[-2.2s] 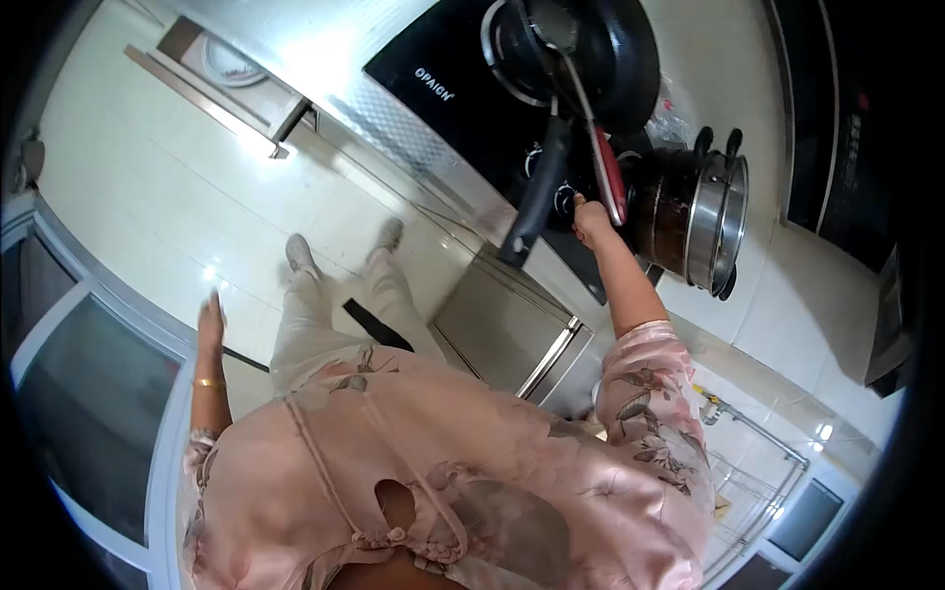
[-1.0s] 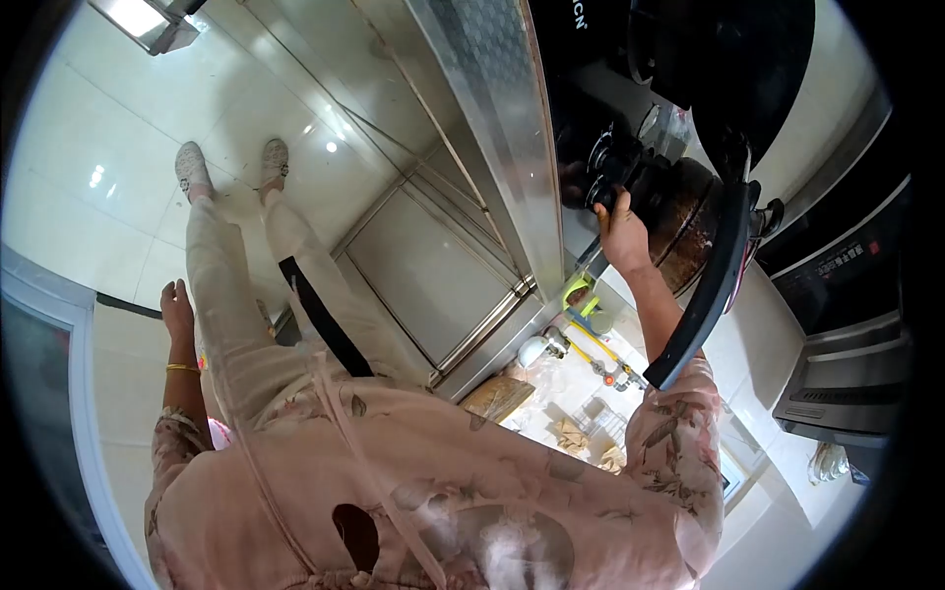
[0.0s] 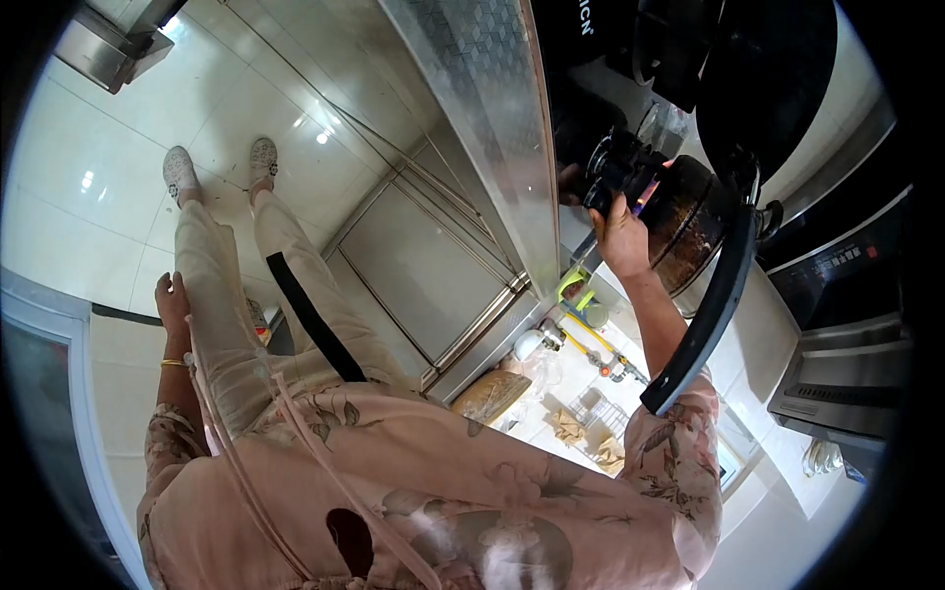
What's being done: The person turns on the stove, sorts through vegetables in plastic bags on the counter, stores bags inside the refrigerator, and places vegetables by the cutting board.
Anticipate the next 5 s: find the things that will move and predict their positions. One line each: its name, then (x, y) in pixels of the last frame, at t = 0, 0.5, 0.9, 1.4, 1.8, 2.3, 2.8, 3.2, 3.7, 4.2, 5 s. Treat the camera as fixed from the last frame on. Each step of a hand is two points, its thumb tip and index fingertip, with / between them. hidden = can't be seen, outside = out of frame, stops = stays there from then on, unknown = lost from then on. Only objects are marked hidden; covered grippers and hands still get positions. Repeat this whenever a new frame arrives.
domed steel pot lid: hidden hidden hidden hidden hidden hidden (73, 346) (95, 349) (182, 391) (495, 393) (726, 279)
right hand: (592, 215)/(616, 190) (592, 213)/(615, 189) (588, 215)/(615, 192) (590, 212)/(595, 198) (604, 200)/(603, 191) (598, 202)/(613, 193) (594, 210)/(611, 200) (596, 212)/(614, 200) (499, 387)/(508, 357) (538, 414)/(557, 388) (763, 298)/(762, 290)

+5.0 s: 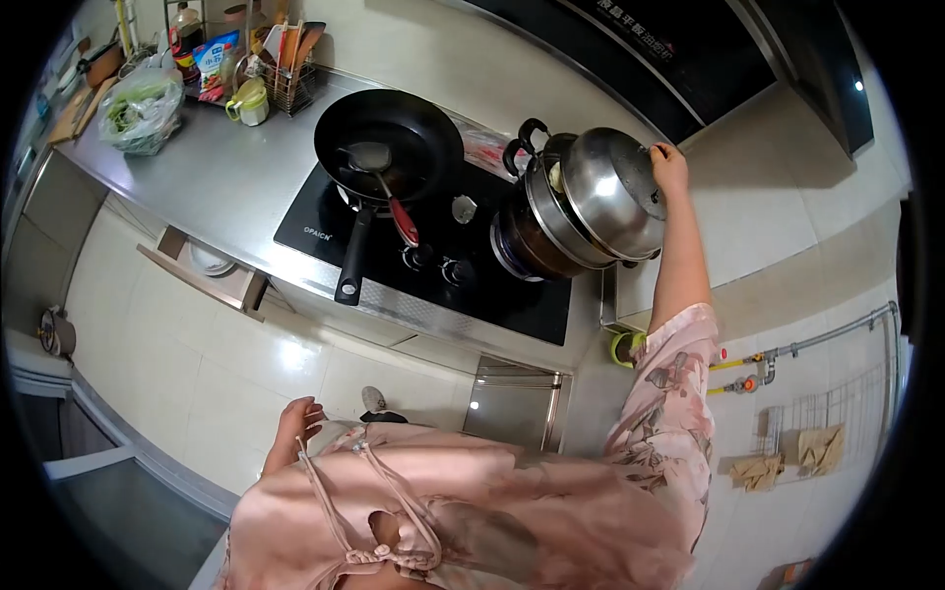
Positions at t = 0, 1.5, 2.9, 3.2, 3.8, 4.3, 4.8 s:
domed steel pot lid: (617, 192) (593, 189) (585, 172) stops
left hand: (309, 399)/(313, 399) (295, 403)/(299, 402) (315, 490)/(320, 495) (311, 486)/(316, 493) (308, 483)/(313, 489) (309, 484)/(314, 488) (297, 474)/(300, 476)
right hand: (653, 147)/(656, 145) (615, 183)/(625, 174) (453, 268)/(465, 256) (452, 267)/(464, 256) (452, 264)/(466, 258) stops

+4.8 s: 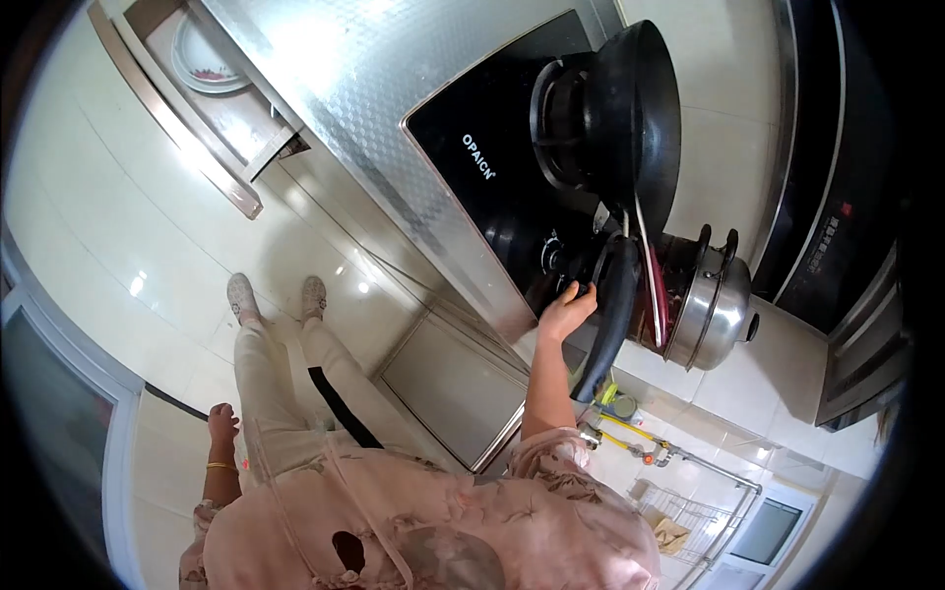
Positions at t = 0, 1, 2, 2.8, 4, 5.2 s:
kitchen drawer with dishes: (195, 100) (195, 100) (195, 100) (241, 93) hidden hidden
left hand: (227, 405)/(228, 404) (235, 415)/(235, 413) (190, 414)/(194, 414) (81, 386)/(85, 393) unknown
right hand: (575, 281)/(591, 283) (574, 279)/(588, 283) (566, 304)/(591, 311) (173, 176)/(206, 131) unknown

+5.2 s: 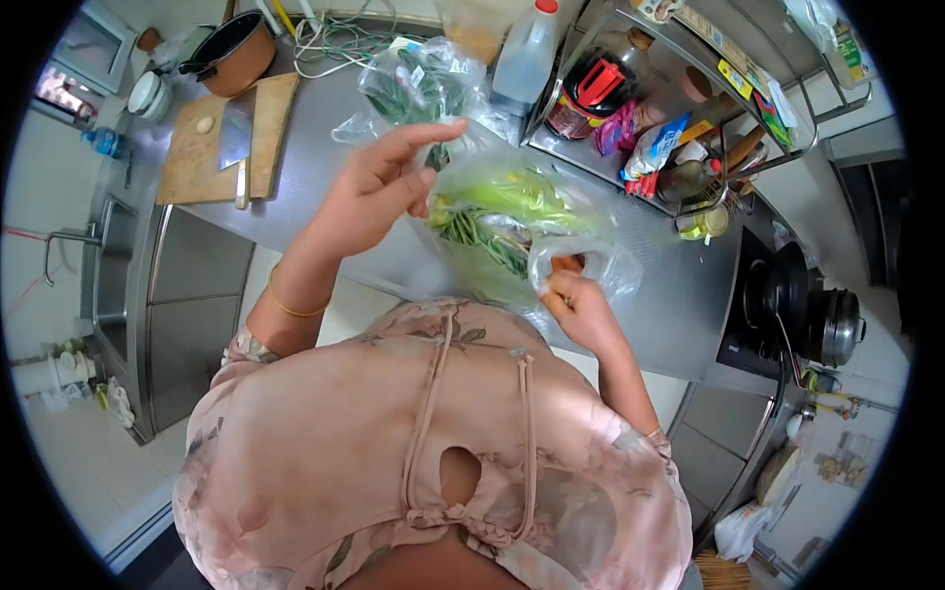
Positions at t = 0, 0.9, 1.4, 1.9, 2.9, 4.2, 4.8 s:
large clear plastic bag of vegetables: (524, 233) (522, 227) (532, 236) (527, 235) (543, 223) (537, 232) (527, 238)
bagged yellow-green peppers: (502, 198) (497, 224) (493, 237) (489, 252) (539, 163) (482, 171) (509, 168)
left hand: (428, 173)/(454, 135) (449, 164)/(469, 97) (461, 193)/(479, 107) (453, 205)/(468, 117) (494, 187)/(513, 101) (515, 238)/(552, 200) (495, 296)/(525, 279)
right hand: (544, 296)/(550, 296) (514, 258)/(501, 239) (514, 273)/(521, 215) (523, 286)/(515, 209) (552, 196)/(581, 149) (614, 327)/(614, 284) (592, 353)/(597, 301)

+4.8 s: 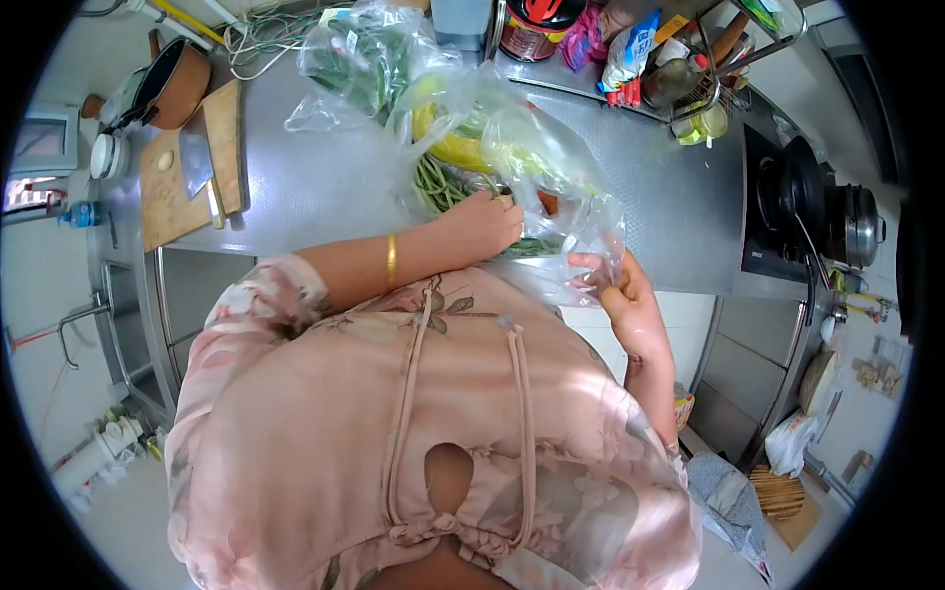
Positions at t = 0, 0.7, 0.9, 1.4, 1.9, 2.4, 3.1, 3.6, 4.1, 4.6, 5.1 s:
large clear plastic bag of vegetables: (509, 177) (508, 180) (508, 179) (507, 170) (512, 160) (511, 120) (516, 137) stops
small clear bag of cucumbers: (362, 62) (362, 62) (362, 62) (362, 62) (362, 62) (362, 62) (357, 57) (357, 65) (357, 63) (288, 63) (745, 96)
bagged long green beans: (455, 195) (501, 187) (517, 159) (466, 129) (450, 176) (505, 195) stops
left hand: (488, 247)/(516, 222) (514, 219)/(536, 189) (508, 161)/(525, 119) (427, 137)/(451, 87) (492, 226)/(523, 191) (402, 106)/(406, 74) (387, 91)/(362, 65) (318, 68)/(287, 71) (360, 38)/(338, 56) outside unknown
right hand: (603, 293)/(598, 233) (612, 304)/(633, 238) (612, 300)/(624, 235) (600, 298)/(620, 222) (628, 264)/(669, 194) (689, 158)/(721, 119) (673, 177)/(691, 136) (522, 138)/(512, 94) (508, 173)/(496, 136) (576, 161)/(578, 118) (740, 271)/(761, 164)

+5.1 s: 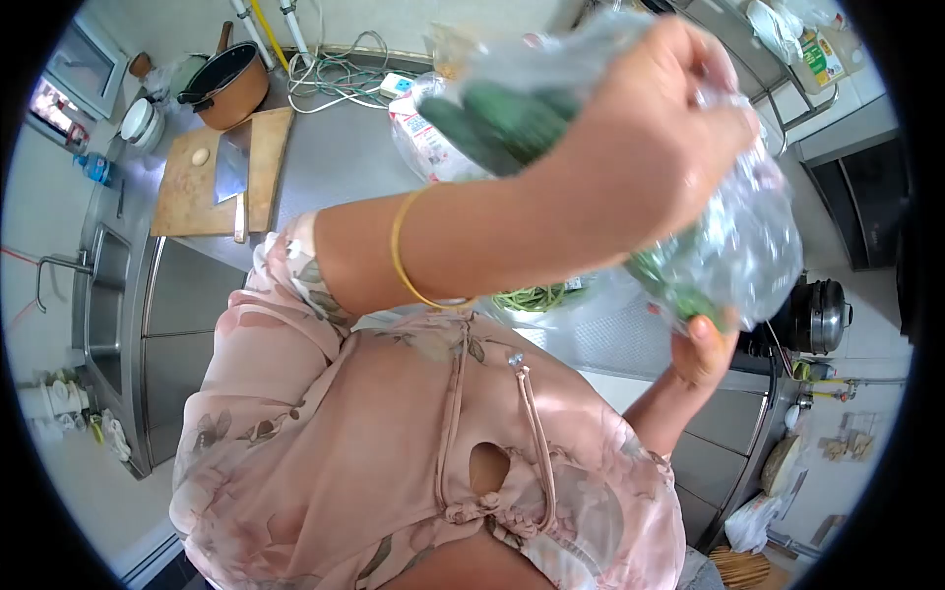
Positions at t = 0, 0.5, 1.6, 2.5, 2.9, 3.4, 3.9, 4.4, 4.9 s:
large clear plastic bag of vegetables: (546, 288) (546, 288) (546, 288) (573, 255) (582, 266) (488, 217) (448, 173) (409, 178) (418, 208)
small clear bag of cucumbers: (709, 221) (602, 236) (575, 244) (556, 250) (556, 252) (489, 221) (467, 193) hidden hidden
bagged long green beans: (532, 296) (532, 296) (532, 296) hidden hidden hidden (473, 253) hidden hidden
left hand: (755, 135)/(740, 98) (574, 169)/(574, 166) (546, 252)/(554, 221) (480, 231)/(479, 235) (455, 215)/(457, 225) (391, 166)/(394, 176) (386, 250)/(411, 180) (507, 236)/(518, 178) (497, 180)/(511, 190)
right hand: (700, 329)/(721, 263) (647, 295)/(651, 232) (649, 302)/(662, 259) (649, 295)/(656, 284) (717, 289)/(714, 254) (687, 207)/(675, 174) (641, 268)/(633, 220) (485, 220)/(462, 207) (519, 186)/(502, 168)

